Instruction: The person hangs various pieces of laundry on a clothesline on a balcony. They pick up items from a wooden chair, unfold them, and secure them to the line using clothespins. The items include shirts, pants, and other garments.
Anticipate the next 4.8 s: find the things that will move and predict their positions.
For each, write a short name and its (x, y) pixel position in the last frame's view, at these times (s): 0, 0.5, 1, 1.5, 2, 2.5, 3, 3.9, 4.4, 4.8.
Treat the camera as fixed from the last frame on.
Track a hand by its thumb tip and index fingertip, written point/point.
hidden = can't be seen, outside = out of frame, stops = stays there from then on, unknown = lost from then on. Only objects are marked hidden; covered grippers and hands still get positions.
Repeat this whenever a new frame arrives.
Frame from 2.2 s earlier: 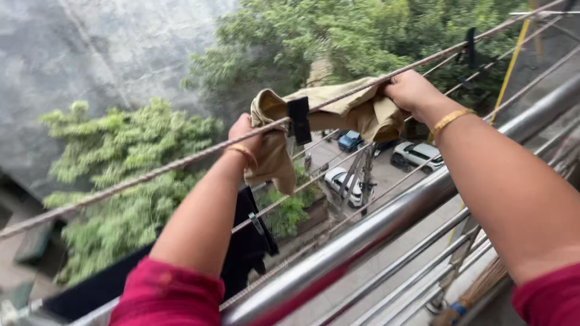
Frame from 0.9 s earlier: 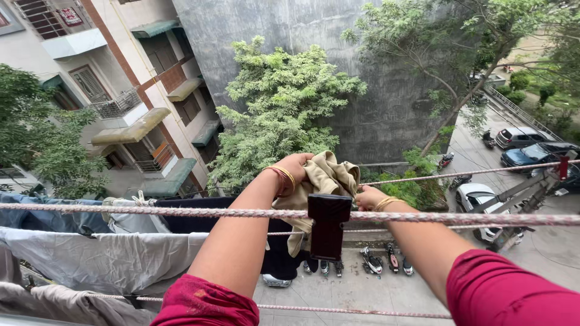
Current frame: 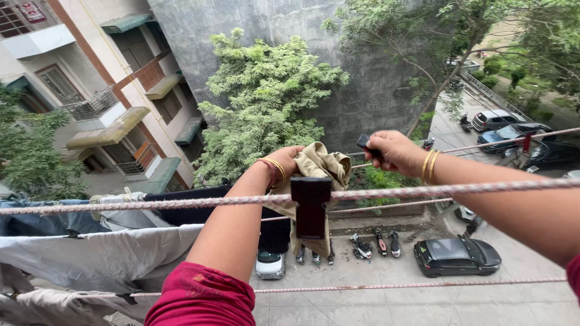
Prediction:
khaki T-shirt: (317, 172) (353, 184) (364, 163) (367, 190) (370, 212) (367, 203) (379, 205) (361, 220) (355, 231) (355, 231)
black clothespin: (370, 148) (419, 114) (490, 70) (462, 98) (426, 185) (436, 166) (437, 152) (374, 189) (366, 187) hidden
red clothespin: hidden hidden (491, 107) (456, 130) hidden hidden hidden hidden hidden hidden
left hand: (311, 163)/(316, 152) (322, 151)/(328, 147) (295, 141)/(290, 137) (309, 186)/(298, 180) (307, 188)/(302, 189) (300, 180)/(303, 178) (311, 196)/(311, 189) (302, 200)/(302, 194) (325, 193)/(324, 188) (344, 204)/(343, 174)
right hand: (367, 144)/(370, 149) (411, 127)/(410, 127) (479, 77)/(483, 77) (447, 103)/(452, 101) (422, 194)/(423, 191) (432, 176)/(433, 174) (430, 159)/(445, 149) (376, 193)/(373, 184) (382, 182)/(374, 159) (352, 170)/(336, 157)

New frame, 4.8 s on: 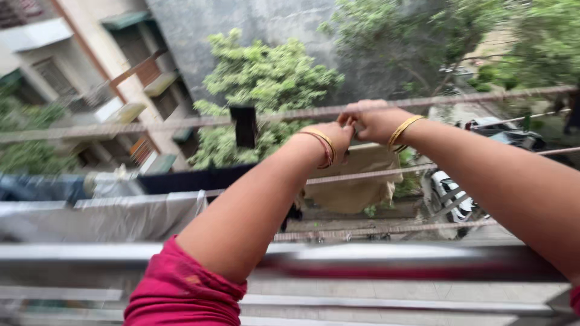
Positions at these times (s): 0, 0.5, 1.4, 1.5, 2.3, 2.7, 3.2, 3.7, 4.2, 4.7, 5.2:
left hand: (344, 161)/(344, 138) outside outside outside outside outside outside outside outside outside (218, 300)/(232, 263)
right hand: (352, 134)/(339, 123) outside outside outside outside outside outside outside outside (293, 255)/(290, 254) (275, 298)/(270, 285)

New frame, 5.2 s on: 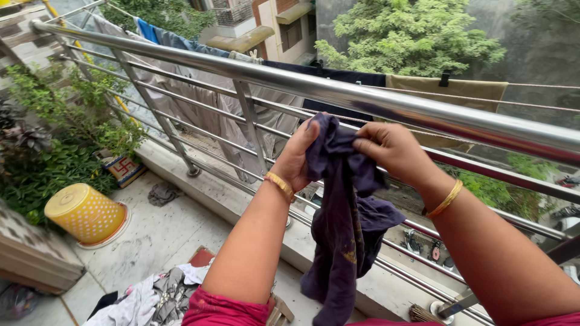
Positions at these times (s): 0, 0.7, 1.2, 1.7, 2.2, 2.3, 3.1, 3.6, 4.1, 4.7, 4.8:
purple T-shirt with gold print: (344, 217) (323, 196) (379, 209) (423, 225) (377, 219) (378, 204) (539, 75) (445, 72) (434, 81) (367, 115) (358, 119)
red clothespin: hidden hidden hidden hidden hidden hidden hidden (570, 89) (471, 92) (385, 94) hidden
left hand: (320, 124)/(332, 117) (341, 146)/(354, 145) (329, 198)/(339, 193) (336, 160)/(336, 155) (363, 266)/(372, 235) (387, 260)/(396, 250) (485, 10)/(512, 11) (359, 19)/(365, 24) (351, 65)/(355, 68) (367, 96)/(376, 101) (350, 101)/(355, 104)
right hand: (352, 149)/(351, 144) (345, 167)/(350, 145) (469, 139)/(476, 135) outside (388, 126)/(376, 132) (390, 113)/(375, 124) outside (548, 44)/(537, 58) (521, 21)/(510, 31) (371, 75)/(367, 84) (382, 64)/(380, 76)

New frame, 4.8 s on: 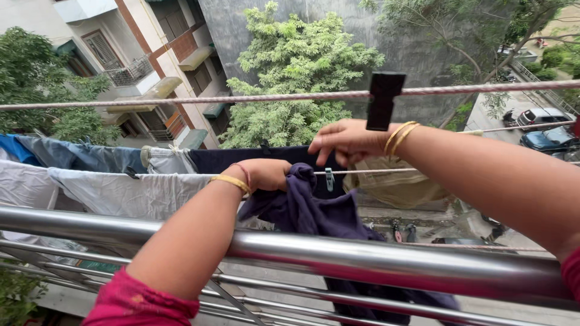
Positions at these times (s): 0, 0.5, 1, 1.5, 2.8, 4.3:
purple T-shirt with gold print: (317, 213) (307, 207) (319, 213) (326, 210) (387, 170) (375, 215)
green clothespin: (329, 178) (329, 178) (327, 163) (325, 149) (533, 67) (497, 228)
left hand: (300, 194)/(305, 193) (294, 189)/(305, 181) (301, 190)/(312, 181) (312, 181)/(319, 174) (255, 98)/(261, 92) (291, 163)/(286, 167)
right hand: (320, 144)/(322, 155) (334, 170)/(355, 194) (328, 183)/(329, 176) (326, 147)/(326, 143) (520, 45)/(520, 39) (474, 216)/(491, 232)

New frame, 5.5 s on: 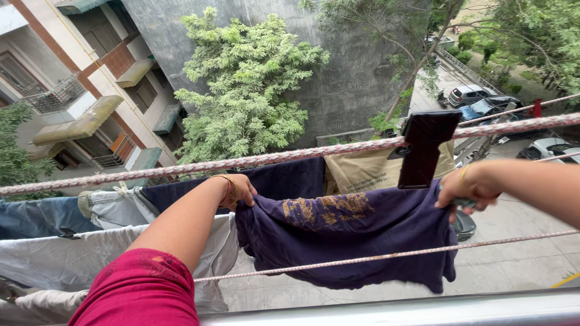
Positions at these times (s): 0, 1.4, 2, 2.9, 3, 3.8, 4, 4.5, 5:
purple T-shirt with gold print: (344, 231) (353, 236) (285, 213) stops
green clothespin: (463, 203) (354, 191) (204, 219) stops
left hand: (253, 203)/(258, 197) (304, 216)/(307, 213) (316, 199)/(315, 195) outside outside outside outside outside outside
right hand: (440, 206)/(446, 203) (345, 197)/(347, 185) (359, 200)/(346, 166) outside outside outside outside outside outside

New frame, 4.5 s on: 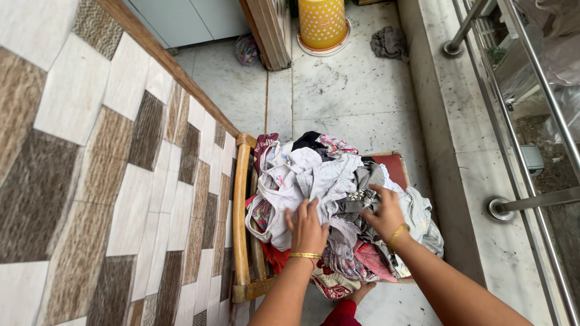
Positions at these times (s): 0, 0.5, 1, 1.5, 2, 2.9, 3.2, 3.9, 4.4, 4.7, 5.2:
pale pink camisole: (279, 199) (292, 190) (314, 169) (499, 212) outside outside outside outside outside outside outside
light grey patterned garment: (331, 181) (340, 195) (377, 241) (377, 241) hidden hidden hidden hidden hidden hidden hidden
left hand: (328, 223)/(317, 199) (285, 214)/(284, 199) (272, 172)/(296, 153) (567, 201)/(534, 147) outside outside outside outside unknown
right hand: (363, 214)/(374, 188) (347, 228)/(342, 203) (354, 216)/(377, 156) outside outside unknown

